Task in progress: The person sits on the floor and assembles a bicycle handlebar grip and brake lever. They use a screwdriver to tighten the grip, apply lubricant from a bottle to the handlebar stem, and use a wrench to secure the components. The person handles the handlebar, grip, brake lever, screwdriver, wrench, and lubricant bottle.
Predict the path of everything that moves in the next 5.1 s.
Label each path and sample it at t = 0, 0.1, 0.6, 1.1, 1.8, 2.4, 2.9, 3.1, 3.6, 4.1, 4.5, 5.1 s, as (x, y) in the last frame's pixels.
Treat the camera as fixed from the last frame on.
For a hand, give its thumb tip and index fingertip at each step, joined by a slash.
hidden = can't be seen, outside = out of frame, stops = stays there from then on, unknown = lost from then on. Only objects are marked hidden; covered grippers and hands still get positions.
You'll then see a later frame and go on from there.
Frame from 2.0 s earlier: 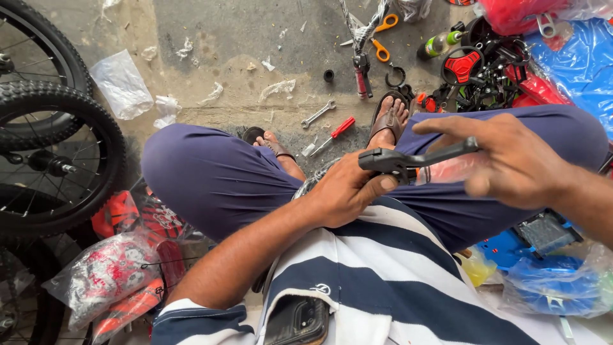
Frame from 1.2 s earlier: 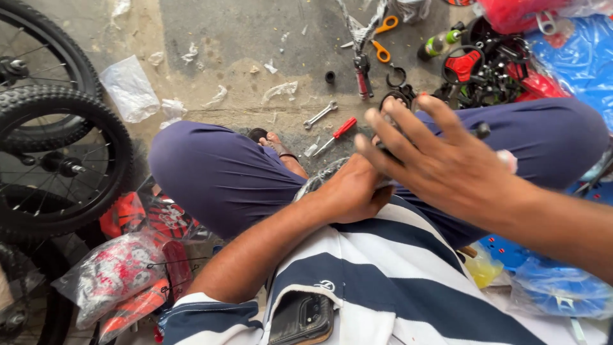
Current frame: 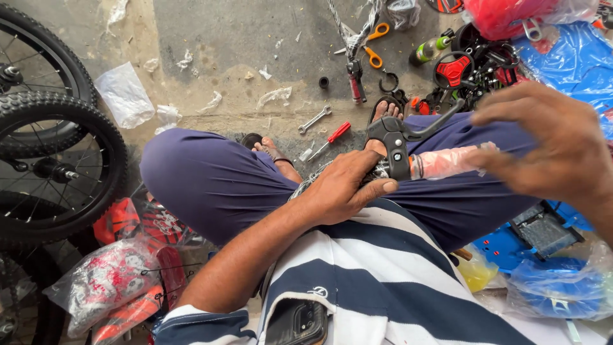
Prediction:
wrapped handlebar with black brake levers and pale pink grip: (381, 171) (383, 169) (382, 182) (393, 181) (387, 183) (371, 184) (356, 174) (353, 173) (347, 164) (313, 154) (289, 172) (237, 133)
red-handled screwdriver: (330, 140) (330, 140) (330, 140) (330, 140) (330, 140) (330, 140) (330, 140) (330, 140) (330, 140) (330, 140) (330, 140) (330, 153)
left hand: (394, 190)/(386, 161) (394, 192)/(388, 160) (393, 202)/(388, 169) (401, 177)/(388, 135) (394, 157)/(393, 132) (392, 198)/(373, 125) (385, 194)/(358, 117) (384, 195)/(358, 118) (379, 182)/(347, 106) (358, 142)/(343, 105) (335, 91)/(333, 74) (336, 61)/(297, 50)
right hand: (459, 162)/(467, 114) (462, 174)/(464, 131) (429, 198)/(423, 168) (416, 207)/(421, 175) (412, 205)/(416, 172) (399, 200)/(412, 183) (487, 129)/(447, 126) (468, 161)/(454, 142) (452, 139)/(441, 129) (430, 81)/(420, 73) (433, 39)/(413, 44) (343, 154)/(346, 152)

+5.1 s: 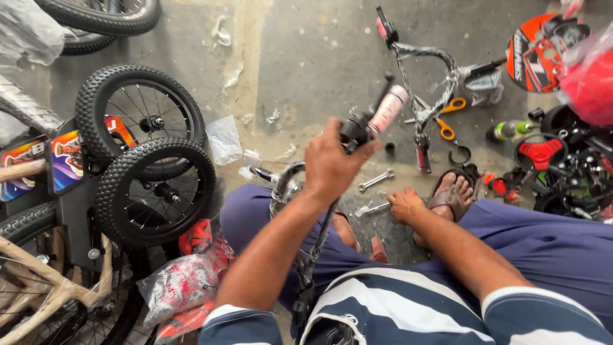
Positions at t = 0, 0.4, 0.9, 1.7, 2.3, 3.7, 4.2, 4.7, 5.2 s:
wrapped handlebar with black brake levers and pale pink grip: (292, 196) (286, 202) (293, 211) (300, 210) (301, 206) (298, 206) (301, 202) (301, 202) (319, 218)
red-handled screwdriver: (381, 207) (417, 175) (437, 199) (447, 212) (451, 211) (451, 216) (442, 205) (450, 213) (426, 175)
left hand: (381, 142)/(349, 131) (389, 158)/(360, 143) (394, 168)/(369, 150) (398, 174)/(377, 160) (401, 173)/(383, 159) (404, 179)/(386, 166) (403, 177)/(386, 164) (402, 176)/(384, 164) (378, 116)/(363, 102)
right hand: (395, 211)/(397, 209) (431, 190)/(427, 166) (449, 215)/(446, 197) (450, 213)/(441, 203) (468, 228)/(460, 212) (457, 227)/(457, 209) (460, 229)/(464, 207) (461, 230)/(456, 214) (436, 182)/(438, 177)

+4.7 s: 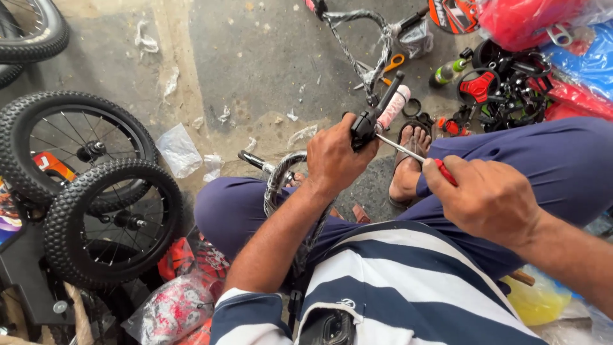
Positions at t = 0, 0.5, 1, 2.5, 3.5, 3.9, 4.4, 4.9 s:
wrapped handlebar with black brake levers and pale pink grip: (279, 182) (303, 193) (295, 105) (285, 108) (297, 108) stops
red-handled screwdriver: (427, 163) (401, 137) (373, 193) stops
orange handlebar grip: (451, 127) (451, 127) (451, 127) (451, 127) (454, 107) (456, 100) (348, 93) (362, 107)
lubricant bottle with green label: (448, 72) (448, 72) (448, 72) (448, 72) (448, 72) (448, 72) (448, 72) (470, 78)
left hand: (377, 141)/(357, 132) (339, 80)/(322, 71) (213, 29)/(204, 23) (346, 102)/(332, 95) (367, 101)/(352, 91) (372, 113)/(357, 96) (357, 108)/(341, 97) (371, 117)/(357, 98)
right hand: (442, 179)/(434, 165) (413, 143)/(413, 138) (388, 124)/(373, 136) (333, 152)/(336, 159) (451, 135)/(458, 131) (440, 98)/(454, 95) (428, 77)/(456, 73) (453, 77)/(481, 66)

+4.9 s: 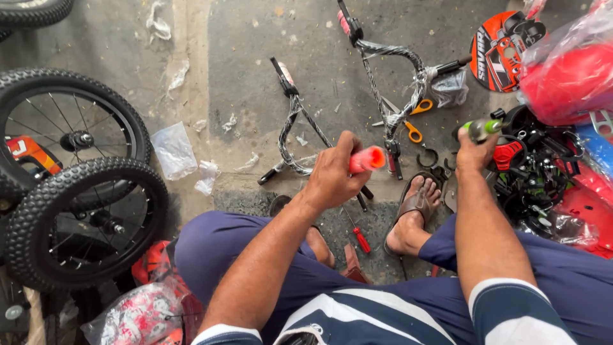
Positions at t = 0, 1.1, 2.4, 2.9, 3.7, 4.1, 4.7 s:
lubricant bottle with green label: (478, 130) (434, 199) (435, 203) (436, 205) (438, 207) (443, 208) (586, 158)
left hand: (373, 166)/(361, 144) (361, 168)/(362, 153) (356, 162)/(359, 153) (359, 168)/(368, 148) (362, 163)/(368, 152) (359, 164)/(370, 154) (374, 163)/(369, 153)
right hand: (461, 123)/(490, 117) (439, 206)/(445, 181) (436, 213)/(442, 188) (441, 218)/(443, 191) (442, 220)/(447, 190) (443, 220)/(451, 189) (562, 180)/(568, 145)

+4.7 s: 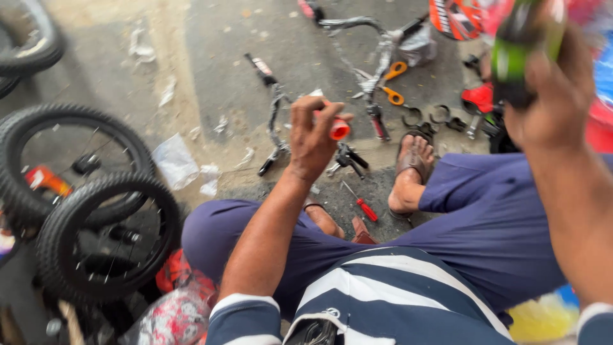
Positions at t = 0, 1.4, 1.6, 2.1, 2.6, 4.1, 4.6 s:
wrapped handlebar with black brake levers and pale pink grip: (283, 117) (283, 117) (283, 117) (305, 121) (304, 123) (333, 108) (316, 130)
orange handlebar grip: (334, 126) (355, 113) (388, 117) (408, 105) (410, 105) (423, 110) (423, 119)
lubricant bottle with green label: (525, 48) (456, 77) stops
left hand: (348, 116)/(339, 104) (375, 119)/(359, 85) (390, 146)/(374, 93) (358, 158)/(362, 126) (350, 142)/(352, 136) (345, 118)/(335, 115) (344, 119)/(343, 109)
right hand: (510, 78)/(513, 46) (383, 124)/(386, 84) (386, 139)/(386, 97) (399, 123)/(405, 91) (406, 119)/(408, 90) (408, 128)/(417, 95) (409, 132)/(418, 103)

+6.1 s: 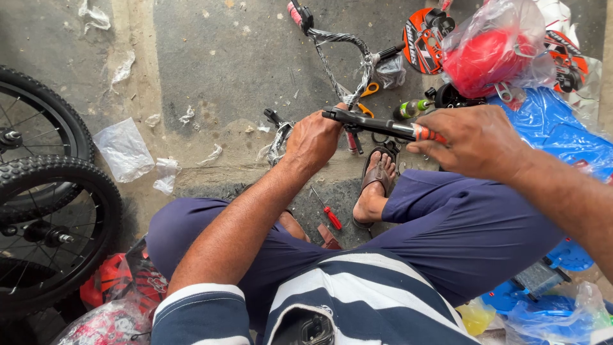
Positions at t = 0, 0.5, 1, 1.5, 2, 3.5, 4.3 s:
wrapped handlebar with black brake levers and pale pink grip: (306, 132) (308, 133) (305, 134) (308, 133) (307, 132) (293, 133) (293, 133)
orange handlebar grip: (429, 135) (420, 130) (424, 132) (415, 129) (408, 127) (407, 139) (386, 134)
right hand: (412, 148)/(424, 129) (404, 146)/(422, 121) (403, 150)/(420, 125) (422, 130)/(428, 121) (415, 143)/(416, 113) (386, 150)/(399, 144) (375, 143)/(390, 136)

